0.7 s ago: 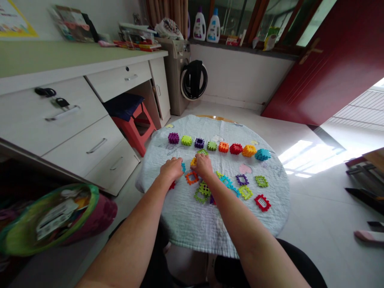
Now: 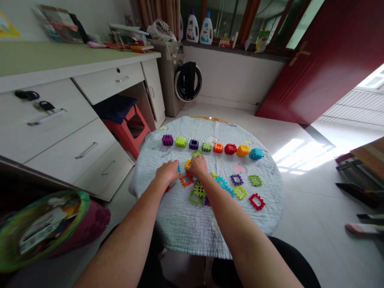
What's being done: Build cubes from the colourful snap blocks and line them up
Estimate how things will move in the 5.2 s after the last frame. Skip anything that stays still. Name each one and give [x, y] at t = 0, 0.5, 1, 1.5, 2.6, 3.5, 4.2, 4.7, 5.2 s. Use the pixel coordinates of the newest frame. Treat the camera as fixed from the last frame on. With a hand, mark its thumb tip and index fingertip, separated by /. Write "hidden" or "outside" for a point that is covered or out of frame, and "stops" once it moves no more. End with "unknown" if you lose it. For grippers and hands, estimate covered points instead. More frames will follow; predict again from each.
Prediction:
yellow square snap tile: [188, 164] [214, 156] [240, 141] [245, 146] stops
green square snap tile: [255, 181] [255, 181] [255, 181] [255, 181] [255, 181] [256, 175] [230, 169] stops
left hand: [177, 174]/[178, 167] [180, 174]/[180, 166] [179, 176]/[180, 167] [178, 176]/[180, 167] [179, 178]/[179, 170] [181, 179]/[182, 170] [183, 180]/[184, 172] [183, 180]/[184, 170] [185, 180]/[186, 173]
right hand: [187, 168]/[191, 164] [213, 161]/[214, 153] [237, 145]/[240, 137] [246, 151]/[244, 143] unknown

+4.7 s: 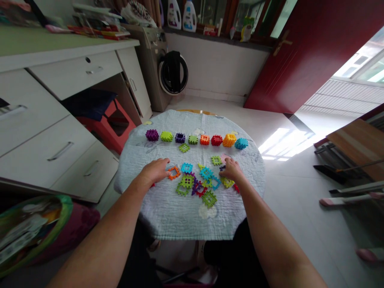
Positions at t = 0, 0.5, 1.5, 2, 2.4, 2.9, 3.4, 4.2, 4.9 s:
green square snap tile: [216, 161] [216, 161] [216, 161] [216, 161] [216, 161] [215, 161] [212, 160] [190, 139] hidden
green square snap tile: [184, 148] [184, 148] [196, 157] [198, 155] [216, 159] [216, 159] [213, 158] [191, 137] [193, 138]
right hand: [222, 173]/[224, 164] [195, 160]/[194, 156] [203, 154]/[203, 153] [198, 158]/[200, 152] [220, 164]/[213, 157] [220, 166]/[214, 157] [217, 163]/[210, 155] [195, 143]/[192, 135] [207, 163]/[205, 153]

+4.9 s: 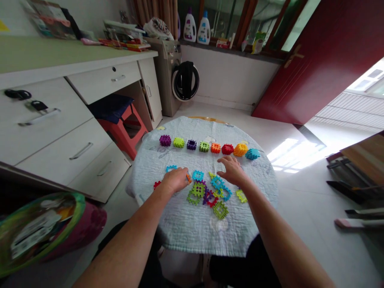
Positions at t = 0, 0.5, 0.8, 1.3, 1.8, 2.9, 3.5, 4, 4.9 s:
light blue square snap tile: [217, 182] [217, 182] [217, 182] [221, 179] [232, 168] [227, 177] stops
green window-grid snap tile: [199, 189] [199, 189] [199, 189] [200, 186] [196, 186] [200, 191] [198, 193] [195, 191] [210, 184]
purple triangle snap tile: hidden hidden hidden [207, 189] [207, 189] [207, 189] [209, 189] [225, 173] [225, 173]
left hand: [188, 182]/[187, 177] [188, 193]/[191, 184] [195, 191]/[198, 179] [198, 191]/[201, 182] [192, 188]/[197, 180] [195, 205]/[203, 186] [194, 203]/[203, 187] [184, 189]/[191, 181] [191, 200]/[196, 190]
right hand: [219, 172]/[217, 162] [231, 184]/[228, 178] [226, 188]/[221, 181] [225, 194]/[217, 188] [231, 182]/[229, 170] [224, 184]/[225, 180] [209, 194]/[206, 188] [199, 199]/[196, 190] [214, 183]/[212, 180]

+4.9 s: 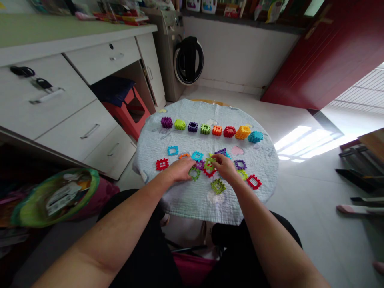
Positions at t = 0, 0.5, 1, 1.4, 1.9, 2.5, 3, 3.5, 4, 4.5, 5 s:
green window-grid snap tile: [209, 163] [210, 158] [210, 158] [210, 158] [210, 158] [210, 158] [209, 158] [210, 158] [209, 147] [208, 148] [205, 127]
green square snap tile: [218, 186] [218, 186] [216, 185] [216, 179] [212, 180] [215, 161] [210, 157] [211, 157] [209, 146] [208, 147] [205, 125]
left hand: [190, 177]/[195, 168] [191, 176]/[195, 168] [187, 184]/[192, 176] [187, 160]/[192, 157] [192, 160]/[198, 156] [195, 151]/[199, 149] [193, 149]/[198, 142] [189, 149]/[193, 145] stops
right hand: [212, 162]/[211, 159] [216, 160]/[212, 152] [215, 190]/[217, 181] [221, 181]/[216, 179] [212, 182]/[213, 173] [214, 166]/[213, 156] [211, 162]/[208, 153] [212, 163]/[210, 151] [210, 153]/[211, 143] [207, 153]/[210, 145] [207, 131]/[208, 122]

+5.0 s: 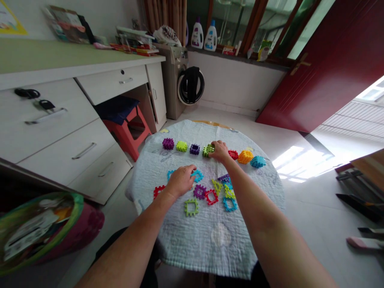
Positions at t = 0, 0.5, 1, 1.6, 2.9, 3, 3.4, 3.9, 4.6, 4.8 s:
red round-hole snap tile: [211, 197] [211, 197] [211, 197] [211, 197] [210, 196] [210, 193] [216, 187] stops
red square snap frame: [263, 216] [263, 216] [263, 216] [263, 216] [263, 216] [263, 216] [263, 216] [262, 215] [239, 194] [235, 198]
left hand: [193, 177]/[197, 171] [193, 177]/[197, 171] [192, 176]/[195, 169] [186, 173]/[189, 169] [182, 171]/[184, 166] [183, 172]/[185, 167] [184, 174]/[186, 170] [185, 177]/[187, 172] stops
right hand: [209, 154]/[211, 146] [207, 154]/[207, 146] [217, 161]/[217, 151] [195, 219]/[190, 205] [213, 200]/[208, 197] [211, 198]/[208, 197] [220, 188]/[218, 182] [259, 210]/[258, 200] [237, 196]/[237, 193] [230, 205]/[234, 198]

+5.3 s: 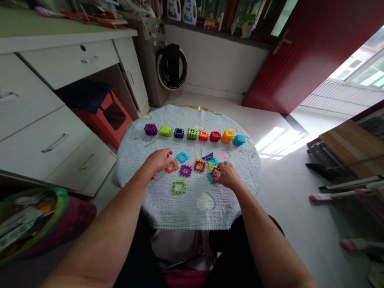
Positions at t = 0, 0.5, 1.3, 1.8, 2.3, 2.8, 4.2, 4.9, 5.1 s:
red round-hole snap tile: [200, 166] [200, 166] [201, 167] [209, 154] [215, 134] [215, 135] hidden hidden hidden
red square snap frame: [216, 173] [198, 164] [201, 165] [210, 153] [215, 131] stops
magenta-purple square snap tile: [185, 170] [185, 170] [185, 170] [185, 170] [185, 170] [185, 170] [185, 170] [189, 167] [165, 144]
left hand: [170, 159]/[173, 154] [164, 153]/[167, 149] [150, 162]/[151, 160] [156, 163]/[158, 160] [147, 164]/[148, 161] [150, 164]/[151, 160] [161, 158]/[165, 154] [187, 172]/[187, 164] [168, 150]/[167, 140]
right hand: [213, 177]/[216, 169] [198, 170]/[199, 163] [202, 170]/[202, 163] [210, 159]/[210, 151] [218, 137]/[215, 130] [217, 139]/[215, 131] [192, 175]/[189, 161] [204, 185]/[200, 178] [204, 181]/[201, 176]

